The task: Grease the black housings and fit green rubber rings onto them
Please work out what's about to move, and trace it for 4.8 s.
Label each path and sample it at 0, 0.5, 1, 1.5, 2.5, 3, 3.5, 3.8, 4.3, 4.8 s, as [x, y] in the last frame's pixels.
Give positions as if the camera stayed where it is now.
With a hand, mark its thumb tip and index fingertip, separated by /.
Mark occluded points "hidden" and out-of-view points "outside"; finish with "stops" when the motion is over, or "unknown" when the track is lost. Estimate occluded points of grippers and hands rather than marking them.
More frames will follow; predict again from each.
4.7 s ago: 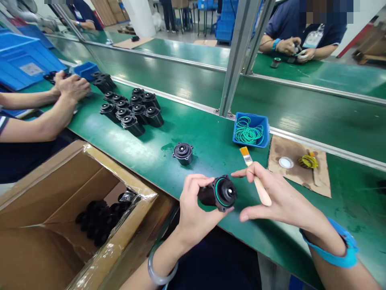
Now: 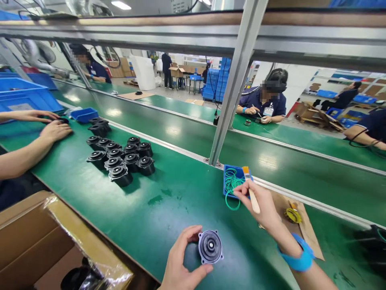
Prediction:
wooden-handled brush: [252, 192] [235, 241] [239, 264] [260, 232] [235, 224] [245, 234] [248, 236] [244, 275] [258, 255] [253, 246]
black housing: [210, 246] [210, 247] [211, 245] [204, 235] [203, 236] [207, 244] [211, 249] [210, 247] [210, 250] [212, 254]
green rubber ring: [233, 200] [210, 247] [211, 249] [204, 236] [203, 236] [207, 244] [215, 253] [216, 251] [217, 257] [218, 261]
left hand: [208, 263]/[199, 230] [214, 268]/[207, 234] [205, 258]/[206, 250] [201, 245]/[197, 235] [208, 248]/[198, 227] [211, 253]/[201, 232] [204, 255]/[210, 244] [203, 256]/[209, 244] [203, 258]/[210, 251] [205, 261]/[211, 256]
right hand: [235, 194]/[242, 198] [217, 268]/[225, 245] [229, 269]/[221, 263] [259, 236]/[233, 225] [227, 219]/[228, 229] [237, 226]/[238, 242] [235, 231]/[234, 253] [230, 275]/[228, 276] [241, 253]/[239, 261] [243, 238]/[241, 251]

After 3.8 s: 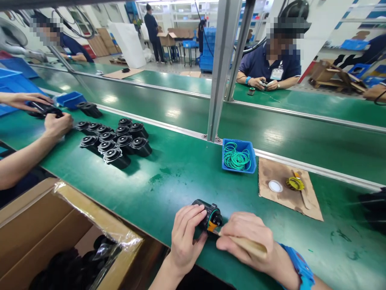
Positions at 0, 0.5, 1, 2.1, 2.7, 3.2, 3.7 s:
wooden-handled brush: [236, 241] [251, 223] [247, 215] [234, 247] [256, 255] [260, 242] [289, 249]
black housing: [207, 216] [207, 219] [208, 222] [210, 228] [211, 228] [206, 225] [215, 232]
green rubber ring: [212, 219] [213, 225] [214, 227] [212, 227] [211, 229] [207, 225] [218, 234]
left hand: [201, 224]/[205, 214] [200, 226]/[206, 220] [201, 228]/[207, 224] [213, 239]/[204, 220] [218, 242]/[202, 224] [213, 237]/[196, 224] [210, 234]/[208, 228]
right hand: [220, 242]/[221, 242] [233, 222]/[232, 228] [235, 209]/[235, 219] [245, 265]/[239, 269] [239, 257]/[232, 259] [238, 239]/[239, 249] [264, 243]/[248, 235]

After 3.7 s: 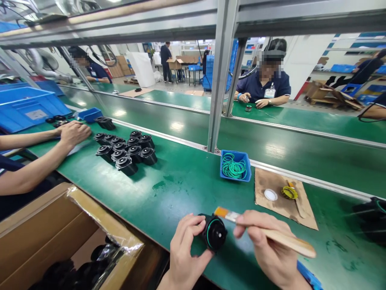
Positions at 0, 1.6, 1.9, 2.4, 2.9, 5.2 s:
wooden-handled brush: [264, 231] hidden [164, 166] [141, 136] [144, 139] hidden
bunch of black housings: [131, 155] [131, 155] [131, 155] [132, 158] [138, 162] [182, 181]
bunch of black housings: [107, 145] [107, 145] [107, 145] [107, 145] [107, 145] [124, 142]
left hand: [207, 235]/[205, 227] [123, 169]/[112, 157] [101, 147]/[95, 145] [116, 145]/[111, 146] [124, 148]/[118, 148] [127, 123]/[127, 128]

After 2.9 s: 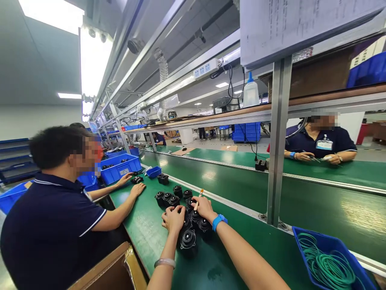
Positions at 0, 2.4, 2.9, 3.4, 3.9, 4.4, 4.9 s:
wooden-handled brush: [199, 199] hidden hidden hidden outside [338, 259] outside
bunch of black housings: [192, 225] [255, 274] stops
bunch of black housings: [169, 198] [180, 197] [207, 222] [228, 237] stops
left hand: [182, 208]/[177, 206] [185, 182]/[183, 185] [218, 207]/[218, 205] outside/[255, 263] outside outside outside

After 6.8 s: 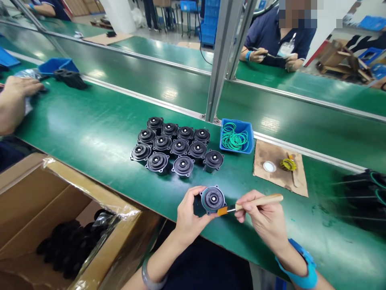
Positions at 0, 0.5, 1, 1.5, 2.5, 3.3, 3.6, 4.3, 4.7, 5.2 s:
wooden-handled brush: [250, 204] [253, 197] [250, 189] [267, 206] [263, 212] [254, 243] [253, 249] [254, 203] [248, 225] [268, 235]
black housing: [212, 200] [212, 202] [211, 204] [214, 213] [218, 211] [217, 209] [215, 208] [218, 211] [214, 210] [217, 204]
green rubber ring: [212, 200] [212, 200] [212, 200] [217, 212] [226, 216] [227, 210] [224, 210] [225, 214] [223, 211] [218, 207]
left hand: [218, 210]/[204, 191] [221, 211]/[205, 191] [221, 212]/[206, 191] [213, 213]/[211, 204] [215, 214]/[220, 212] [223, 217]/[223, 203] [223, 219]/[220, 201] [224, 218]/[221, 204] [223, 218]/[219, 203] [224, 223]/[213, 196]
right hand: [240, 199]/[237, 207] [242, 192]/[239, 202] [237, 183]/[234, 194] [248, 202]/[248, 207] [251, 202]/[251, 216] [242, 237]/[235, 243] [242, 245]/[239, 250] [245, 195]/[245, 206] [237, 220]/[233, 228] [274, 246]/[255, 240]

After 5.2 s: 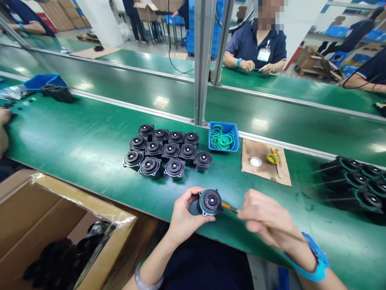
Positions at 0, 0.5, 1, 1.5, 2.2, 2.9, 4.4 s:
wooden-handled brush: [247, 217] [282, 189] [251, 197] [245, 189] [228, 191] [362, 154] [227, 129]
black housing: [210, 202] [210, 201] [209, 201] [211, 197] [212, 195] [320, 158] hidden
green rubber ring: [210, 203] [210, 201] [209, 201] [211, 197] [212, 195] [321, 155] hidden
black housing: [203, 161] [203, 161] [203, 161] [203, 161] [203, 161] [203, 161] [211, 192]
left hand: [216, 217]/[204, 193] [212, 216]/[205, 190] [210, 215]/[206, 189] [205, 209]/[200, 176] [203, 205]/[198, 177] [203, 199]/[200, 179] [206, 200]/[202, 176]
right hand: [251, 224]/[238, 224] [273, 184]/[262, 181] [239, 204]/[239, 204] [229, 209]/[240, 200] [208, 216]/[219, 198] [316, 157]/[328, 155] [223, 132]/[223, 136]

